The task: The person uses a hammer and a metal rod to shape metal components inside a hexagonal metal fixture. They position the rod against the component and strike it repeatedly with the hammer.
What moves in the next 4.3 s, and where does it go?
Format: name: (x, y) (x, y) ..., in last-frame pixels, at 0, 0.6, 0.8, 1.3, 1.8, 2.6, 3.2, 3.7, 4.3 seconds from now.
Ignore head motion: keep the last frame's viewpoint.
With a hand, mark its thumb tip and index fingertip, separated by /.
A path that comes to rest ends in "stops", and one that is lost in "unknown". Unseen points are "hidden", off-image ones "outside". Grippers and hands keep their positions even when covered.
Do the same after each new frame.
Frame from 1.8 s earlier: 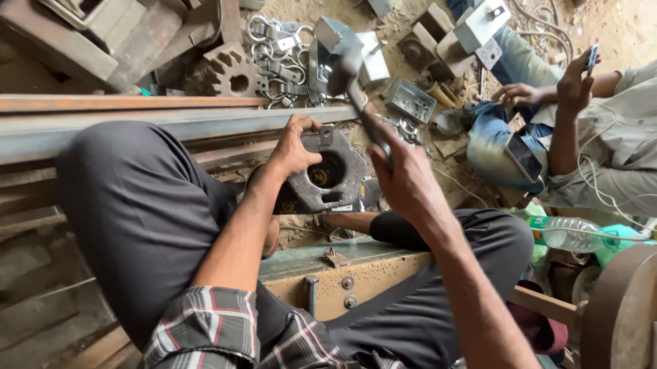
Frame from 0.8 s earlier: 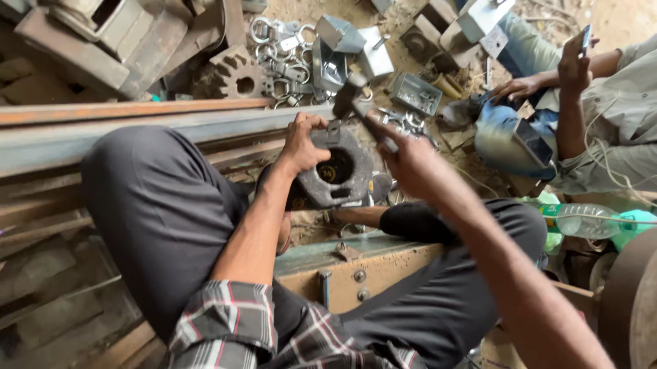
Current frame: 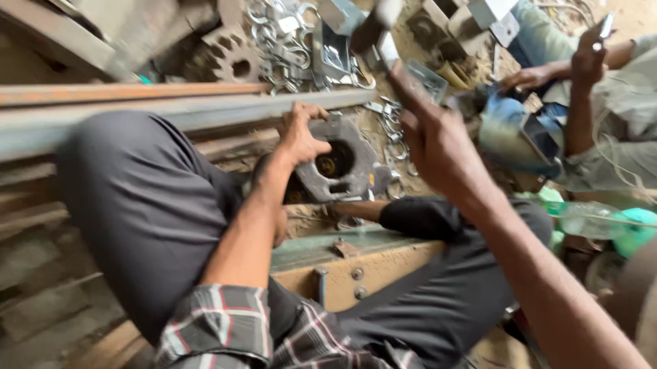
ball-peen hammer: (389, 57) (369, 148) (362, 164) (367, 164) (354, 164) (356, 163) (358, 163) (370, 133) (355, 115)
left hand: (325, 142)/(324, 117) (318, 146)/(316, 120) (319, 144)/(316, 119) (326, 117)/(318, 114) (324, 112)/(323, 109) (322, 115)/(321, 112) (315, 144)/(315, 115) (322, 150)/(321, 122) (321, 146)/(321, 121)
right hand: (400, 121)/(388, 77) (372, 184)/(379, 145) (364, 202)/(374, 164) (363, 203)/(377, 163) (351, 202)/(367, 162) (352, 200)/(370, 162) (359, 203)/(371, 162) (376, 170)/(379, 133) (365, 162)/(364, 123)

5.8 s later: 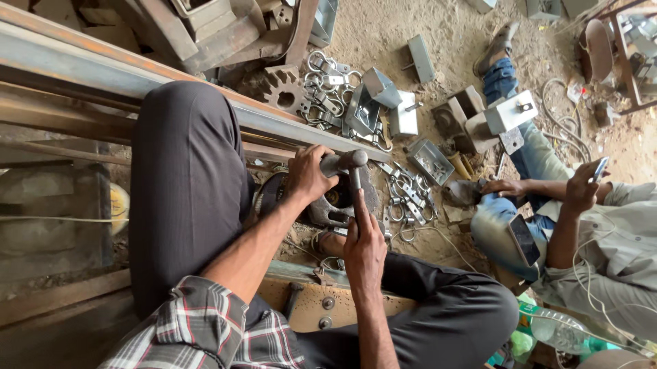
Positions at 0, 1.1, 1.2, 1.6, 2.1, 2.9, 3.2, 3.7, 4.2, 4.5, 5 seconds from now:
ball-peen hammer: (356, 187) (357, 183) (355, 182) (356, 186) (355, 184) (353, 186) (356, 177) (341, 183) (361, 197) (357, 191) (352, 203)
small metal plate with hole: hidden (309, 138) (311, 148) (313, 161) (318, 158) (322, 156) (322, 157) (323, 154) (320, 159) (318, 140) (344, 176)
small metal plate with hole: hidden hidden hidden hidden hidden hidden (337, 159) (335, 159) (333, 159) (332, 142) (358, 180)
left hand: (338, 179)/(331, 156) (316, 134)/(310, 137) (319, 140)/(313, 143) (319, 151)/(313, 144) (327, 175)/(325, 148) (330, 181)/(330, 138) (328, 185)/(324, 133) (332, 183)/(335, 139) (333, 174)/(334, 148) (335, 159)/(334, 133) (354, 193)/(359, 165)
right hand: (354, 219)/(363, 188) (352, 220)/(365, 188) (352, 220)/(365, 187) (352, 219)/(366, 187) (350, 220)/(366, 187) (348, 220)/(362, 192) (350, 213)/(362, 184) (341, 218)/(350, 187) (353, 225)/(368, 199) (352, 222)/(365, 196) (350, 220)/(366, 194)

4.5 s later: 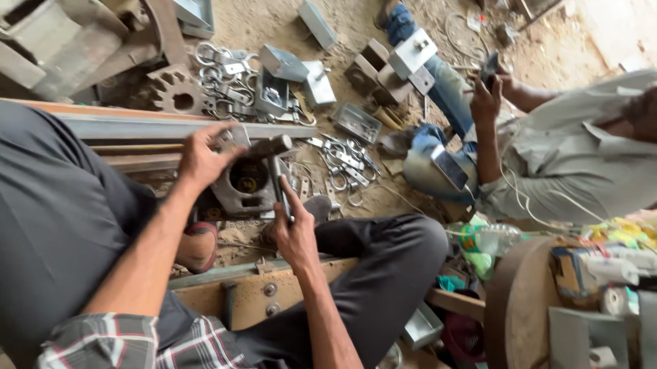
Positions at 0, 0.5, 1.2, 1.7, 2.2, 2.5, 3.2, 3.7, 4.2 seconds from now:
ball-peen hammer: (276, 176) (276, 189) (267, 210) stops
small metal plate with hole: (224, 138) (246, 165) (253, 168) (257, 170) (255, 183) (259, 174) (254, 164) (259, 174) (261, 175)
small metal plate with hole: (239, 136) (264, 164) hidden hidden hidden hidden hidden hidden hidden
left hand: (247, 152)/(238, 127) (261, 178)/(260, 149) (278, 201)/(280, 165) (269, 190)/(269, 165) (261, 188)/(264, 175) (264, 179)/(263, 172) (262, 170)/(255, 166) (265, 180)/(259, 176) (265, 176)/(259, 173)
right hand: (278, 207)/(284, 178) (277, 206)/(285, 176) (330, 167)/(320, 177) (319, 192)/(315, 181) (270, 193)/(266, 170) (276, 191)/(282, 167) (280, 189)/(298, 148) (266, 191)/(270, 156) (270, 188)/(267, 171)

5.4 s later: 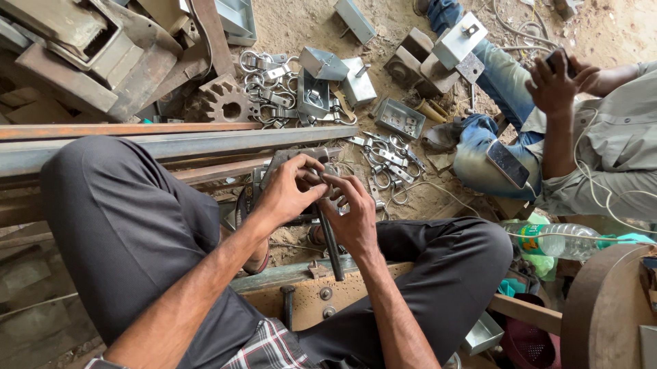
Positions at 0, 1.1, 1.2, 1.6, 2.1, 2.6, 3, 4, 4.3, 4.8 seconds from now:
left hand: (325, 190)/(321, 170) (318, 180)/(313, 165) (318, 180)/(312, 162) (313, 177)/(305, 157) (320, 180)/(314, 162) (325, 190)/(311, 160) (322, 173)/(310, 154) (309, 203)/(314, 161) (308, 196)/(310, 154) (314, 204)/(321, 158)
right hand: (322, 200)/(327, 173) (318, 199)/(328, 173) (321, 196)/(330, 169) (321, 198)/(323, 181) (321, 200)/(330, 182) (343, 185)/(338, 187) (409, 179)/(396, 173) (487, 366)/(486, 352) outside outside

